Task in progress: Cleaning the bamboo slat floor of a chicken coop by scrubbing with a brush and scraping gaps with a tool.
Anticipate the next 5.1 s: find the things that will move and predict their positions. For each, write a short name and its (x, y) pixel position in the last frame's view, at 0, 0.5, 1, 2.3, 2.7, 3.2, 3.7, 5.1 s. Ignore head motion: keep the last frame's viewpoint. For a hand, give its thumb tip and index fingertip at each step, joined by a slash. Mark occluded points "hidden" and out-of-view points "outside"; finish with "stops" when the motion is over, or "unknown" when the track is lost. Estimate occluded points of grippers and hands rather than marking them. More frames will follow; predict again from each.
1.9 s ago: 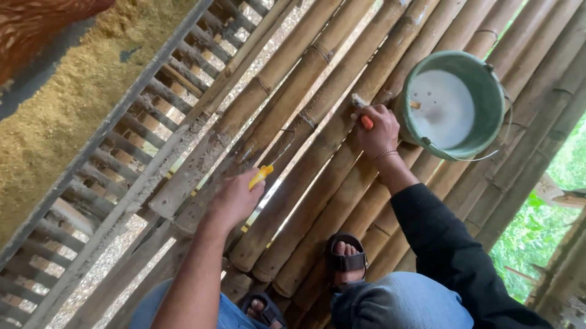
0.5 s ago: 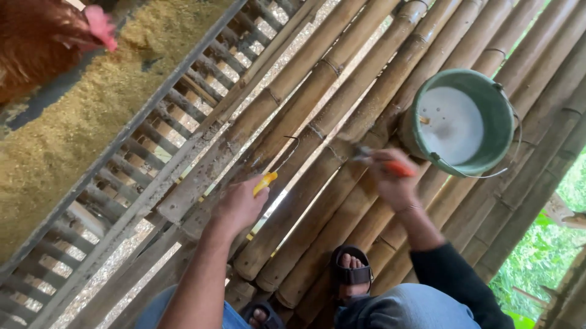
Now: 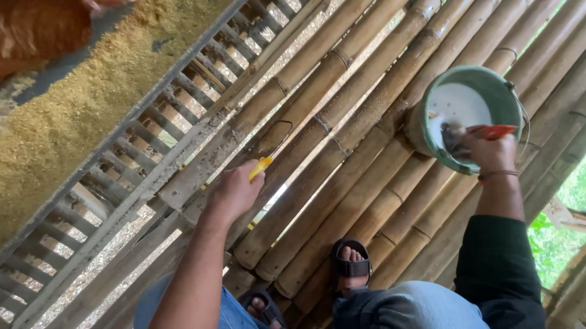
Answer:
orange-handled brush: (472, 135) (402, 159) (341, 196) (336, 218) (378, 165) (401, 167) (366, 204) (493, 162)
yellow-handled wire scraper: (263, 164) (280, 166) (289, 171) (302, 182) (299, 185) (301, 185) (300, 184) (305, 178)
left hand: (260, 176)/(254, 161) (282, 183)/(276, 173) (288, 186)/(286, 178) (301, 195)/(299, 189) (297, 199)/(295, 193) (300, 201)/(296, 193) (300, 198)/(296, 187) (301, 187)/(299, 182)
right hand: (459, 135)/(467, 131) (391, 160)/(395, 154) (339, 202)/(337, 200) (328, 224)/(326, 220) (373, 171)/(370, 167) (387, 159)/(392, 155) (367, 215)/(361, 205) (489, 161)/(495, 159)

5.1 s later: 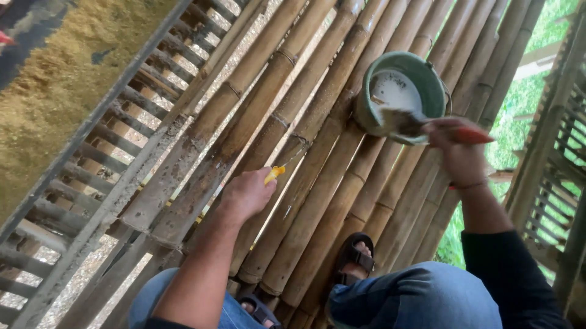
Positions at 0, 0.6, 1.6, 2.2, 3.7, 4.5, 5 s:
orange-handled brush: (432, 129) (436, 100) (312, 200) (302, 197) (354, 159) (333, 205) (432, 112)
yellow-handled wire scraper: (276, 172) (279, 175) (293, 172) (290, 174) (290, 166) (303, 171) (310, 164)
left hand: (274, 180)/(271, 177) (278, 185)/(273, 175) (299, 183)/(288, 175) (295, 184)/(283, 177) (289, 176)/(284, 174) (300, 181)/(298, 181) (311, 174)/(306, 173)
right hand: (429, 128)/(433, 126) (438, 95)/(442, 94) (316, 206)/(315, 205) (308, 208)/(300, 199) (340, 157)/(343, 152) (330, 215)/(334, 209) (420, 109)/(427, 110)

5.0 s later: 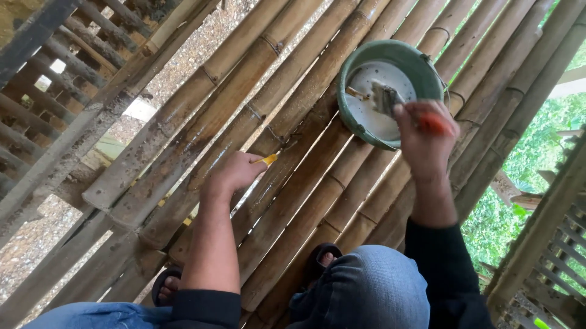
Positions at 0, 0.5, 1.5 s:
orange-handled brush: (409, 111) (427, 137) (298, 190)
right hand: (396, 107)/(403, 109) (426, 132)/(433, 131) (291, 196)/(297, 194)

